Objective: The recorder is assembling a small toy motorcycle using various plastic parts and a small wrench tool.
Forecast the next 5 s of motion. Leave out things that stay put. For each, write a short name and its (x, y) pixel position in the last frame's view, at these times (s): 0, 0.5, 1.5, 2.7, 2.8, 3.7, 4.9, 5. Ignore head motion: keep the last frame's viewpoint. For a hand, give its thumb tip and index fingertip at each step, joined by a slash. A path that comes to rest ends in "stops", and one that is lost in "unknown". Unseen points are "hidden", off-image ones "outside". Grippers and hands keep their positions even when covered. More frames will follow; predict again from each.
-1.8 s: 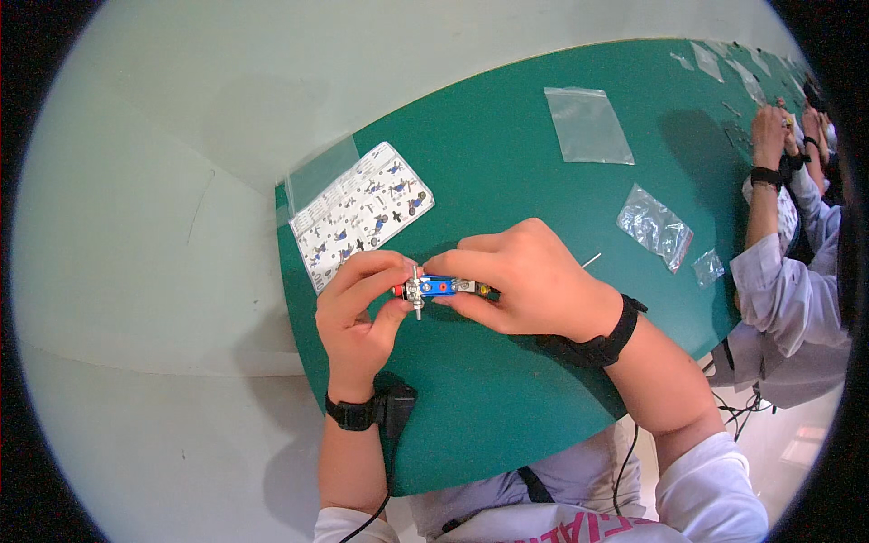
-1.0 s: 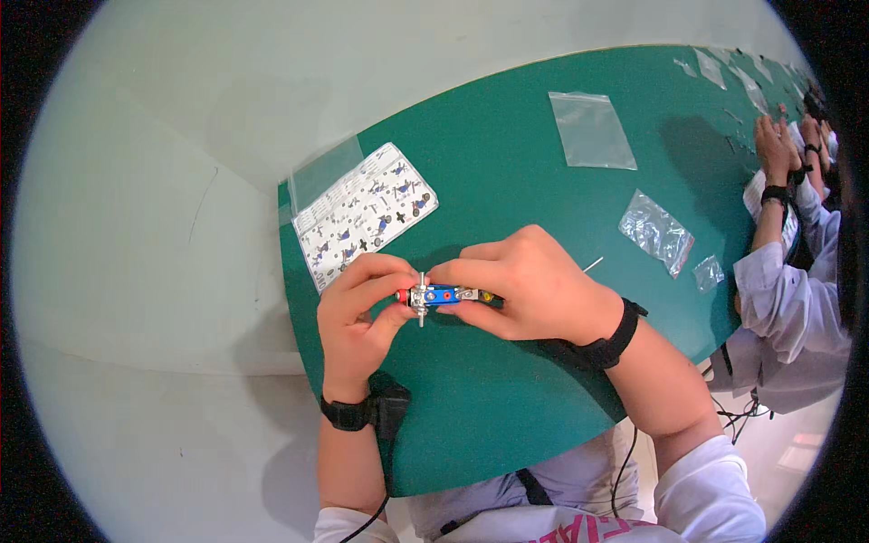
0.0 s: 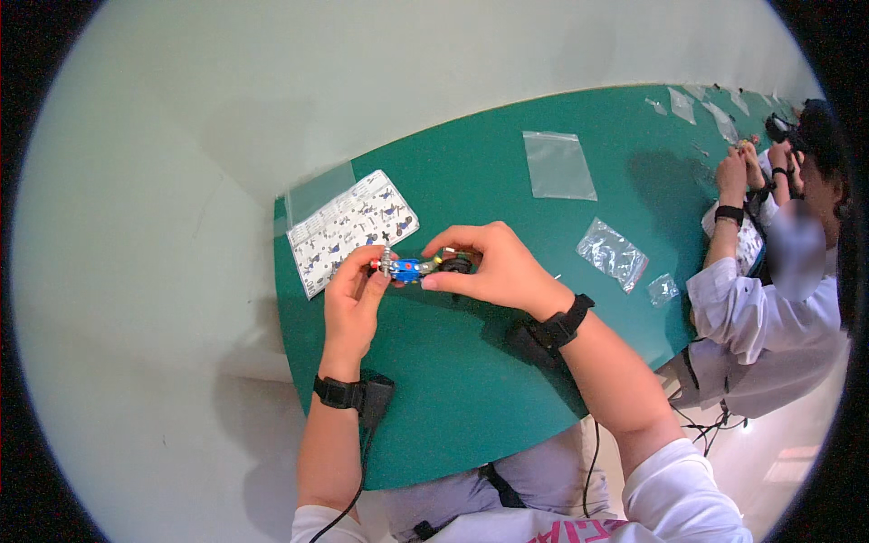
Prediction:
blue and silver toy motorcycle: (409, 269) (400, 255) (385, 247) (398, 254) (396, 252) (387, 238) (403, 239) (406, 239)
small silver wrench: hidden hidden (414, 253) (426, 253) (425, 251) (420, 260) (430, 242) (435, 246)
left hand: (390, 272)/(389, 252) (368, 249)/(390, 239) (359, 248)/(385, 232) (412, 272)/(383, 221) (412, 270)/(384, 221) (382, 249)/(373, 225) (360, 245)/(394, 218) (361, 245)/(396, 219)
right hand: (431, 285)/(433, 259) (460, 216)/(450, 209) (435, 249)/(433, 253) (429, 269)/(429, 271) (430, 269)/(430, 270) (426, 278)/(429, 286) (450, 235)/(449, 255) (446, 238)/(451, 254)

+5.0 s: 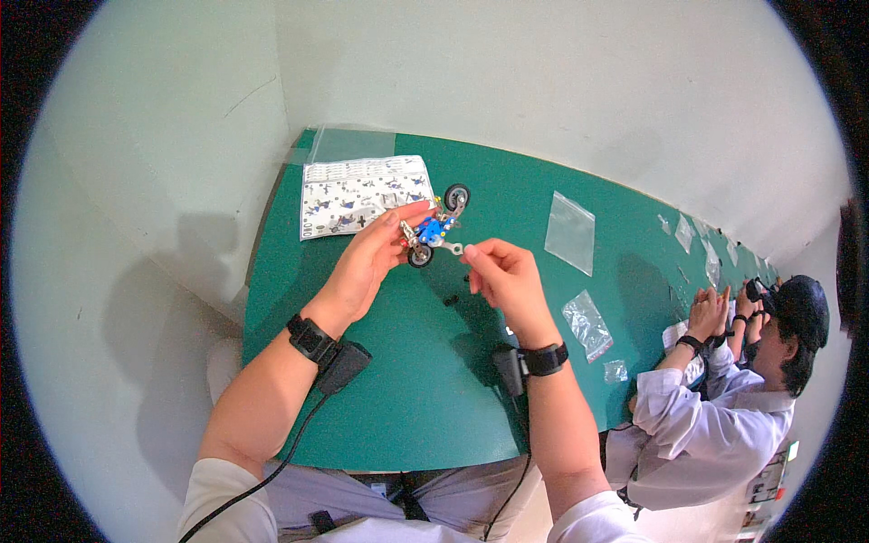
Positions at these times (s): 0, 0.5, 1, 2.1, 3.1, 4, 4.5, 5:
blue and silver toy motorcycle: (433, 228) (435, 231) (437, 235) (424, 234) (416, 252) (415, 261) (425, 263) (432, 256)
small silver wrench: (452, 247) (457, 238) (458, 235) (465, 240) (502, 226) (483, 229) (474, 252) (465, 259)
left hand: (393, 212)/(429, 206) (402, 222)/(429, 209) (422, 263)/(441, 213) (413, 250)/(419, 222) (404, 249)/(416, 236) (413, 264)/(422, 251) (422, 260)/(432, 253) (409, 237)/(434, 236)
right hand: (468, 246)/(461, 262) (477, 238)/(465, 250) (470, 250)/(468, 238) (486, 246)/(483, 238) (527, 234)/(525, 226) (508, 233)/(505, 227) (488, 252)/(487, 248) (493, 256)/(494, 255)

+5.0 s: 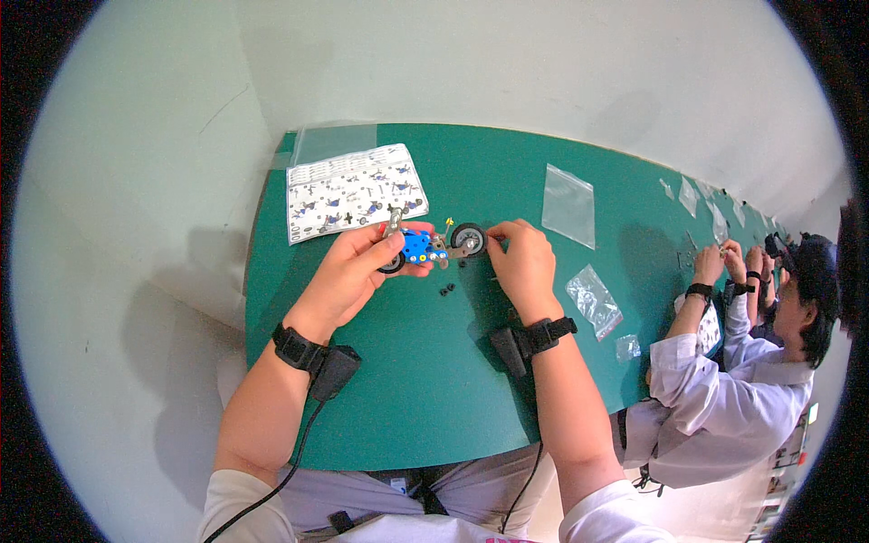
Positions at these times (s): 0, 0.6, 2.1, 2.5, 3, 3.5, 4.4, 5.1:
small silver wrench: (459, 246) (445, 257) hidden hidden hidden hidden hidden hidden
left hand: (396, 231)/(424, 226) (398, 228)/(426, 219) (387, 255)/(405, 232) (410, 250)/(407, 220) (405, 236)/(413, 243) (397, 232)/(405, 261) (400, 243)/(425, 252) (403, 243)/(431, 256)
right hand: (490, 239)/(491, 237) (456, 235)/(448, 234) (457, 256)/(450, 228) (448, 246)/(449, 226) (459, 234)/(459, 207) (458, 238)/(459, 202) (451, 246)/(479, 182) (443, 250)/(463, 193)

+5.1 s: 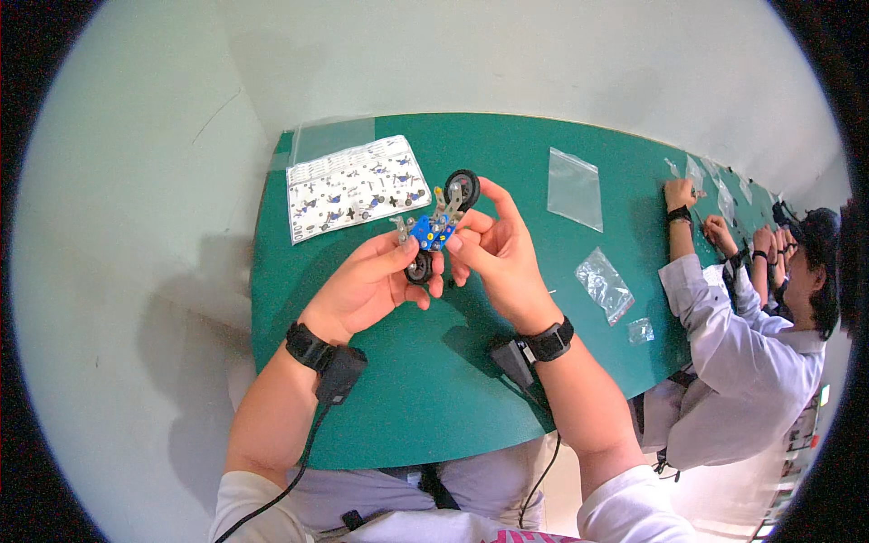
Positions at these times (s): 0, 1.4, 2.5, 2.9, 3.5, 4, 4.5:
blue and silver toy motorcycle: (434, 231) (446, 249) (434, 238) (426, 283) (437, 268) (423, 258) (423, 261)
small silver wrench: hidden hidden (487, 226) (489, 222) (482, 222) (474, 212) (459, 250)
left hand: (407, 235)/(436, 247) (421, 250)/(448, 236) (402, 229)/(433, 255) (428, 299)/(426, 267) (419, 282)/(424, 270) (404, 272)/(414, 261) (408, 272)/(421, 258)
right hand: (448, 240)/(466, 181) (456, 256)/(448, 255) (444, 247)/(441, 255) (502, 236)/(505, 228) (489, 232)/(499, 213) (485, 224)/(489, 222) (478, 244)/(473, 246)

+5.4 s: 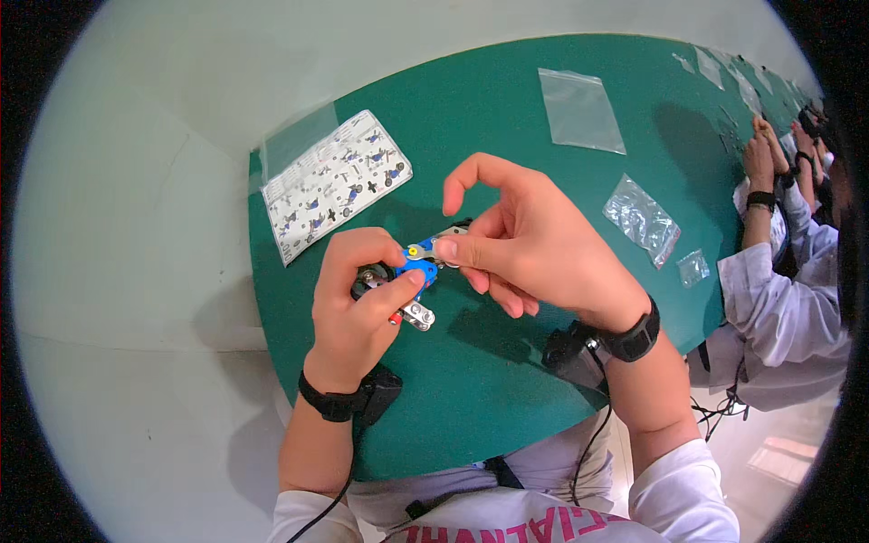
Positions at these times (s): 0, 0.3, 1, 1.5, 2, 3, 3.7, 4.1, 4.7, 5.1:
blue and silver toy motorcycle: (415, 269) (412, 264) (391, 244) (398, 242) (398, 243) (390, 251) (400, 253) (395, 245) (408, 226) (418, 228)
small silver wrench: (429, 250) (427, 242) (473, 203) (470, 191) (454, 191) (417, 247) (416, 246) (411, 237) (416, 232) (421, 225)
left hand: (418, 278)/(427, 274) (407, 278)/(420, 268) (380, 262)/(380, 251) (390, 260)/(387, 248) (386, 260)/(389, 246) (389, 264)/(389, 259) (407, 274)/(406, 275) (415, 262)/(372, 224) (401, 247)/(399, 208) (413, 244)/(412, 214)
right hand: (444, 250)/(454, 223) (439, 242)/(456, 225) (468, 214)/(469, 207) (473, 198)/(509, 204) (448, 216)/(469, 188) (446, 241)/(441, 226) (435, 240)/(448, 201) (424, 253)/(426, 180) (429, 245)/(424, 184) (432, 238)/(432, 184)

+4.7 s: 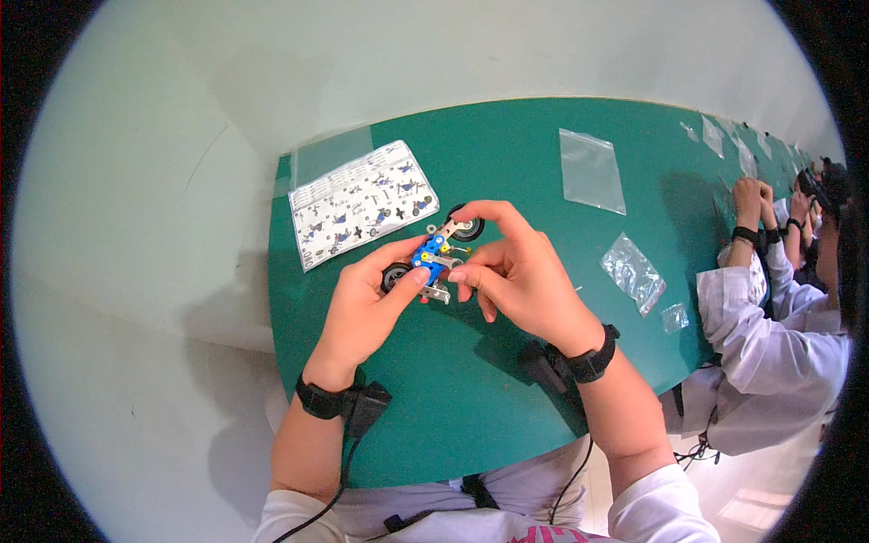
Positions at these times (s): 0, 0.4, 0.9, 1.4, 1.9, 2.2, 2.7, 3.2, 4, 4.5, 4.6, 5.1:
blue and silver toy motorcycle: (433, 257) (440, 260) (476, 250) (437, 235) (412, 248) (424, 261) (413, 275) (415, 279) stops
small silver wrench: (445, 262) (449, 257) (507, 208) (486, 218) (452, 246) (440, 257) (450, 248) (443, 267) (436, 272) stops
left hand: (426, 274)/(427, 239) (435, 273)/(436, 246) (466, 261)/(462, 245) (436, 253)/(430, 222) (396, 242)/(423, 226) (415, 249)/(443, 233) (413, 244)/(436, 241) (416, 245)/(436, 240) (414, 248)/(434, 243) (421, 254)/(432, 253) (427, 252)/(434, 251) (416, 249)/(437, 255)
right hand: (455, 275)/(459, 221) (457, 270)/(464, 223) (506, 219)/(500, 211) (495, 224)/(491, 219) (461, 247)/(460, 254) (449, 260)/(450, 263) (465, 243)/(458, 260) (457, 257)/(458, 282) (450, 265)/(451, 273) (447, 272)/(448, 277) (447, 271)/(451, 274) (443, 263)/(443, 285)

